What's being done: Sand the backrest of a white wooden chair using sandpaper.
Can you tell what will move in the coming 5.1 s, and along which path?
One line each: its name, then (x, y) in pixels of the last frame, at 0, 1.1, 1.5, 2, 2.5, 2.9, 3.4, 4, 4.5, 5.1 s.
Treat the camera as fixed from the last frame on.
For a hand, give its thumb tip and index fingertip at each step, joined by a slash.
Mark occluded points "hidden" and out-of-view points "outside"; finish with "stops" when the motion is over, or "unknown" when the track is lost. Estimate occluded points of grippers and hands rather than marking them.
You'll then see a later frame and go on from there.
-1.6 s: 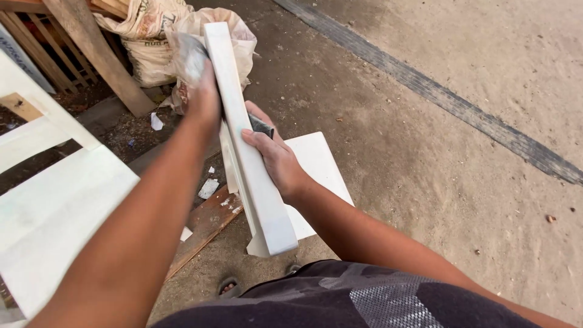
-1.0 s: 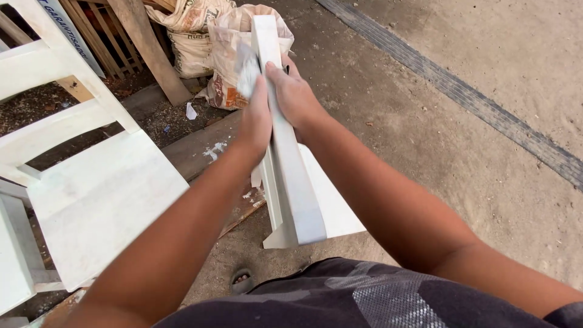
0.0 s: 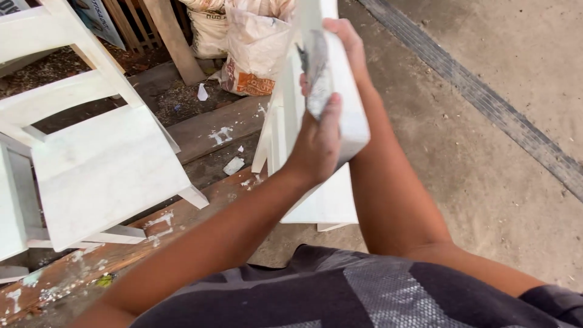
white wooden chair: (293, 123) (366, 96) (374, 79) (375, 87) (386, 79) (384, 65) (378, 67) (383, 98) (385, 122) (386, 107)
dusty gray folded sandpaper: (318, 75) (422, 89) (380, 110) (464, 82) (480, 67) (474, 7) (431, 21) (474, 47) (442, 6) hidden
small black folded sandpaper: (302, 57) (407, 31) (426, 18) (420, 27) (437, 21) (420, 18) hidden hidden hidden hidden
left hand: (335, 98)/(333, 75) (432, 102)/(421, 67) (390, 122)/(397, 90) (451, 107)/(462, 58) (481, 95)/(493, 69) (485, 34)/(477, 18) (448, 46)/(441, 65) (499, 53)/(472, 50) (465, 23)/(445, 48) outside/(456, 3)
right hand: (329, 28)/(307, 47) outside/(413, 9) outside outside/(427, 7) outside/(445, 8) (479, 1)/(443, 9) outside outside outside outside

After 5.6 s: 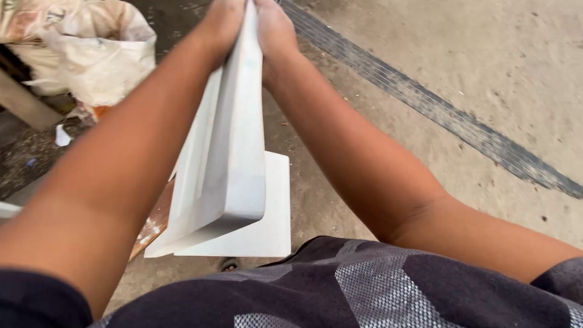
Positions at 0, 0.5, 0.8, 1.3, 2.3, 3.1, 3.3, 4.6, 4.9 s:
white wooden chair: (223, 150) (227, 150) (225, 147) (229, 153) (233, 164) (225, 166) (225, 161) (237, 163) (232, 174)
dusty gray folded sandpaper: hidden (229, 7) outside (235, 7) (233, 31) (221, 30) outside outside (206, 52)
small black folded sandpaper: hidden outside (281, 2) (287, 9) hidden (287, 19) (288, 12) (298, 14) (282, 31)
left hand: outside/(260, 25) (247, 16)/(262, 29) (249, 1)/(262, 29) outside/(266, 19) (257, 47)/(268, 45) (246, 51)/(263, 59) outside/(268, 27) (270, 18)/(287, 26) (229, 62)/(253, 86)
right hand: outside outside/(239, 0) outside outside/(247, 7) outside/(245, 5) (264, 6)/(243, 19) outside/(246, 9) (280, 2)/(260, 5) (263, 18)/(252, 24)

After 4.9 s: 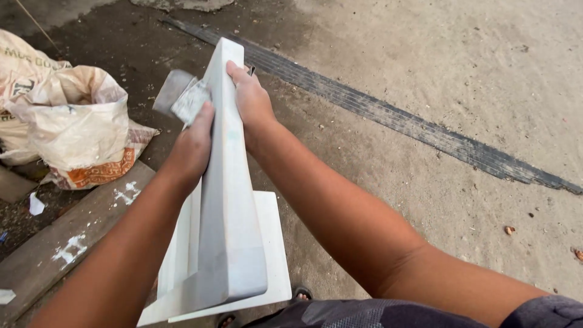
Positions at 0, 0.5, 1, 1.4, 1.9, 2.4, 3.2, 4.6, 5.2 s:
white wooden chair: (219, 205) (215, 204) (204, 182) (231, 194) (214, 196) (212, 221) (200, 219) (237, 210) (207, 267)
dusty gray folded sandpaper: (183, 97) (204, 69) (224, 170) (219, 66) (211, 39) (198, 100) (190, 61) (218, 105) (183, 97)
small black folded sandpaper: (251, 71) (262, 66) (274, 62) (278, 59) (263, 70) (256, 90) (251, 85) (279, 55) (248, 161)
left hand: (204, 105)/(230, 121) (224, 88)/(240, 91) (243, 180)/(248, 151) (236, 84)/(245, 85) (225, 44)/(239, 63) (222, 119)/(238, 106) (215, 77)/(239, 87) (242, 123)/(249, 120) (203, 114)/(224, 139)
right hand: (232, 62)/(223, 67) (238, 55)/(222, 61) (252, 55)/(236, 65) (259, 52)/(239, 58) (247, 61)/(232, 63) (237, 85)/(229, 80) (231, 79)/(229, 69) (259, 50)/(243, 61) (201, 188)/(192, 187)

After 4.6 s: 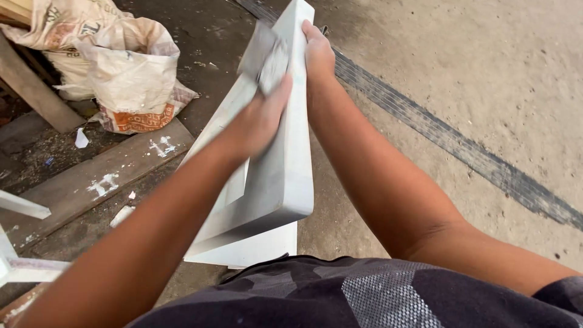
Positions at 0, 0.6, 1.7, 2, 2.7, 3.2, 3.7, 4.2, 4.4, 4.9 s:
white wooden chair: (260, 169) (233, 191) (272, 177) (265, 179) (259, 166) (269, 180) (301, 171) (268, 165) (273, 151) (252, 149)
dusty gray folded sandpaper: (265, 59) (237, 49) (262, 72) (267, 76) (283, 22) (290, 57) (309, 88) (314, 168) (324, 120) (289, 95)
small black folded sandpaper: (324, 31) (283, 109) (331, 85) (321, 83) (322, 86) (327, 93) (350, 87) (354, 103) (374, 94) (345, 87)
left hand: (284, 75)/(287, 82) (251, 65)/(263, 96) (263, 65)/(239, 97) (279, 77)/(285, 82) (286, 52)/(293, 76) (304, 83)/(310, 80) (333, 98)/(343, 90) (330, 172)/(323, 126) (326, 141)/(323, 106) (303, 112)/(306, 101)
right hand: (308, 23)/(290, 33) (241, 122)/(232, 123) (298, 98)/(281, 95) (283, 98)/(270, 93) (306, 76)/(275, 88) (321, 79)/(321, 77) (338, 76)/(325, 75) (346, 88)/(329, 74) (354, 78)/(317, 84) (328, 70)/(299, 79)

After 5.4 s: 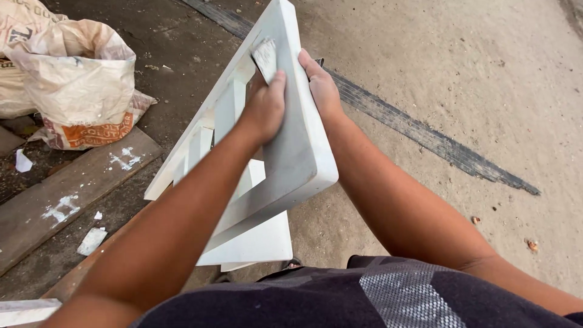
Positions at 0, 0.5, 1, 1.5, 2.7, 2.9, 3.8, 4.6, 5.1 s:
white wooden chair: (239, 132) (246, 158) (250, 163) (253, 152) (261, 155) (250, 155) (257, 149) (250, 153) (248, 176)
dusty gray folded sandpaper: (265, 60) (255, 34) (245, 48) (249, 36) (246, 58) (249, 18) (251, 91) (277, 5) (283, 47)
small black folded sandpaper: (320, 63) (303, 66) (291, 55) (293, 62) (301, 71) (303, 67) stops
left hand: (281, 73)/(277, 60) (269, 52)/(272, 54) (264, 64)/(269, 80) (264, 49)/(274, 72) (264, 71)/(275, 78) (261, 29)/(269, 52) (275, 97)/(279, 75) (286, 17)/(284, 23) (295, 61)/(294, 44)
right hand: (301, 50)/(275, 58) (283, 54)/(258, 65) (267, 38)/(239, 56) (283, 44)/(264, 64) (290, 54)/(270, 66) (288, 51)/(268, 70) (286, 51)/(264, 74) (286, 58)/(265, 76) (288, 57)/(264, 72)

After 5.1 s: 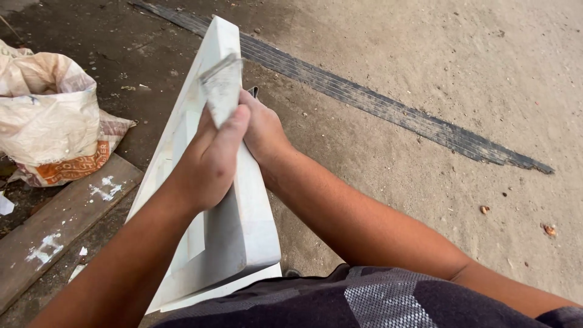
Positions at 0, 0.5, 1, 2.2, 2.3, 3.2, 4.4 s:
white wooden chair: (214, 214) (230, 177) (213, 140) (221, 174) (220, 178) (197, 180) (195, 162)
dusty gray folded sandpaper: (222, 87) (210, 24) (215, 183) (206, 32) (207, 59) (172, 165) (179, 151)
small black folded sandpaper: (253, 92) (272, 89) (263, 92) (267, 77) (262, 80) (251, 77) (235, 79)
left hand: (232, 102)/(237, 78) (226, 36)/(240, 55) (237, 188)/(238, 161) (221, 49)/(236, 67) (222, 74)/(235, 81) (185, 164)/(192, 162) (198, 159)/(182, 157)
right hand: (236, 90)/(218, 105) (255, 82)/(239, 104) (246, 82)/(225, 106) (249, 70)/(231, 92) (246, 71)/(231, 92) (221, 68)/(217, 90) (201, 107)/(213, 86)

